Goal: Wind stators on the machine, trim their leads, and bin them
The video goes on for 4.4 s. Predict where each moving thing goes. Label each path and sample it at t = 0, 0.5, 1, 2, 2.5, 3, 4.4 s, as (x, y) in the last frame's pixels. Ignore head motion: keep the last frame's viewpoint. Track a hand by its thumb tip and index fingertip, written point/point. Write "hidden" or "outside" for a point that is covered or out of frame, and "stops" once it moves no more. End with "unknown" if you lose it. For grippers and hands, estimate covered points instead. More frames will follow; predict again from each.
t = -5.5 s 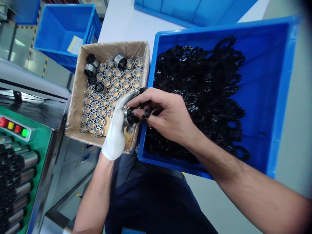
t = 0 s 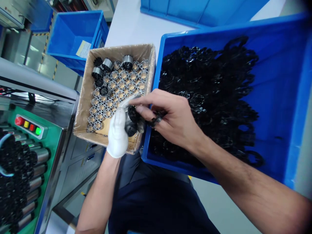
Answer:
steel stator core: (130, 114) (126, 115) (121, 111) (128, 113) (130, 115) (130, 116) (116, 77)
steel stator core: (131, 129) (127, 126) (124, 123) (130, 127) (130, 128) (129, 127) (113, 100)
left hand: (114, 106)/(131, 101) (120, 102)/(127, 101) (102, 101)/(117, 99) (115, 106)/(130, 101) (118, 105)/(132, 103) (123, 104)/(133, 106) (123, 99)/(109, 84)
right hand: (139, 109)/(130, 109) (134, 109)/(155, 110) (139, 111)/(132, 108) (133, 124)/(126, 107) (130, 128)/(126, 109) (133, 125)/(128, 111) (167, 115)/(166, 103)

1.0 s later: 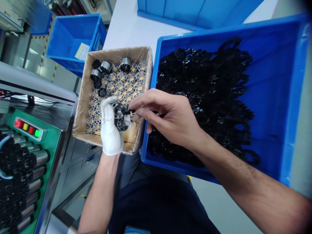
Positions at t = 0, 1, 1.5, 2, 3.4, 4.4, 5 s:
steel stator core: (120, 112) (127, 114) (128, 116) (128, 117) (114, 79) stops
steel stator core: (122, 124) (128, 128) (128, 129) (127, 128) (111, 101) (122, 119) (123, 117)
handful of black plastic end caps: hidden hidden hidden hidden (169, 103) (142, 106) (141, 113)
left hand: (100, 103)/(115, 101) (113, 107)/(128, 103) (116, 107)/(131, 104) (121, 105)/(131, 107) (121, 100)/(108, 85) (144, 113)/(129, 112) (105, 108)/(125, 105)
right hand: (136, 112)/(130, 110) (131, 124)/(124, 108) (128, 129)/(125, 110) (131, 126)/(126, 113) (165, 115)/(164, 103) (132, 109)/(128, 103) (129, 127)/(128, 110)

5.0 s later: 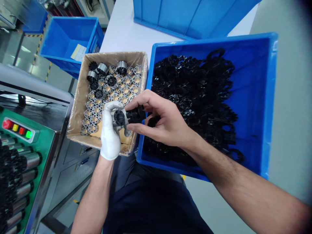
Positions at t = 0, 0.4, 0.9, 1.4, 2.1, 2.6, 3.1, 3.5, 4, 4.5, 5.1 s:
steel stator core: (119, 118) (120, 120) (119, 120) (119, 119) (120, 118) (120, 118) (119, 117) (119, 119) (121, 121) (122, 123) (120, 138)
handful of black plastic end caps: (137, 114) (136, 115) (139, 118) (138, 117) (139, 116) (141, 106) (142, 116) (145, 117) (146, 118) (145, 120) (146, 112)
left hand: (102, 109)/(121, 106) (110, 108)/(127, 103) (110, 109)/(127, 105) (112, 108)/(128, 106) (114, 111)/(127, 104) unknown
right hand: (125, 128)/(124, 111) (127, 127)/(123, 113) (124, 134)/(124, 114) (121, 131)/(126, 112) (121, 128)/(123, 111) (126, 118)/(128, 102) (121, 129)/(127, 110) (125, 129)/(121, 112) (126, 131)/(121, 119) (124, 133)/(123, 119) (139, 115)/(131, 102)

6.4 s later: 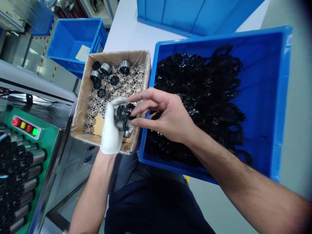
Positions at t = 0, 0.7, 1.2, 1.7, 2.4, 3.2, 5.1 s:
steel stator core: (110, 119) (126, 116) (137, 123) (133, 126) (128, 129) (106, 134) (106, 134)
steel stator core: hidden (128, 130) hidden hidden (126, 117) hidden (117, 118)
handful of black plastic end caps: (153, 115) (150, 118) (158, 118) (134, 110) (131, 116) hidden hidden
right hand: (128, 124)/(126, 102) (126, 128)/(124, 111) (162, 77)/(135, 96) (131, 107)/(129, 101) (134, 111)/(127, 111) (156, 112)/(160, 93) (159, 94)/(165, 97)

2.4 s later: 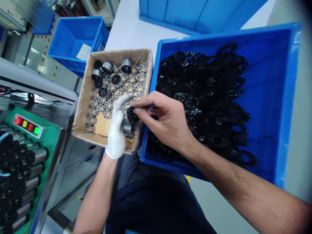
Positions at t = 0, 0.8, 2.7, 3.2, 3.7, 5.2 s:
steel stator core: (129, 129) (107, 133) stops
steel stator core: (127, 116) hidden (118, 117) (117, 122) (125, 118) (123, 115)
handful of black plastic end caps: hidden hidden (176, 88) (151, 107) (146, 112) (147, 116)
right hand: (136, 110)/(129, 110) (157, 112)/(161, 92) (161, 93)/(167, 96) (132, 118)/(138, 112) (136, 113)/(132, 117) (126, 122)/(121, 102)

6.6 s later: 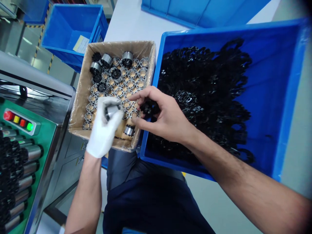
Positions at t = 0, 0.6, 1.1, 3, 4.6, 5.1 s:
steel stator core: (113, 112) (115, 133) (115, 133) hidden hidden hidden
steel stator core: hidden hidden (89, 119) (117, 111) (112, 109) (121, 108)
handful of black plastic end caps: (150, 109) (153, 98) (158, 107) (155, 108) (143, 116) (132, 107)
left hand: (121, 111)/(121, 103) (85, 117)/(86, 120) (86, 121)/(84, 122) (110, 98)/(123, 97) (98, 93)/(117, 88) (108, 100)/(122, 99)
right hand: (132, 121)/(128, 103) (135, 105)/(136, 97) (139, 128)/(149, 109) (128, 120)/(126, 101) (123, 131)/(133, 111) (128, 118)/(125, 98)

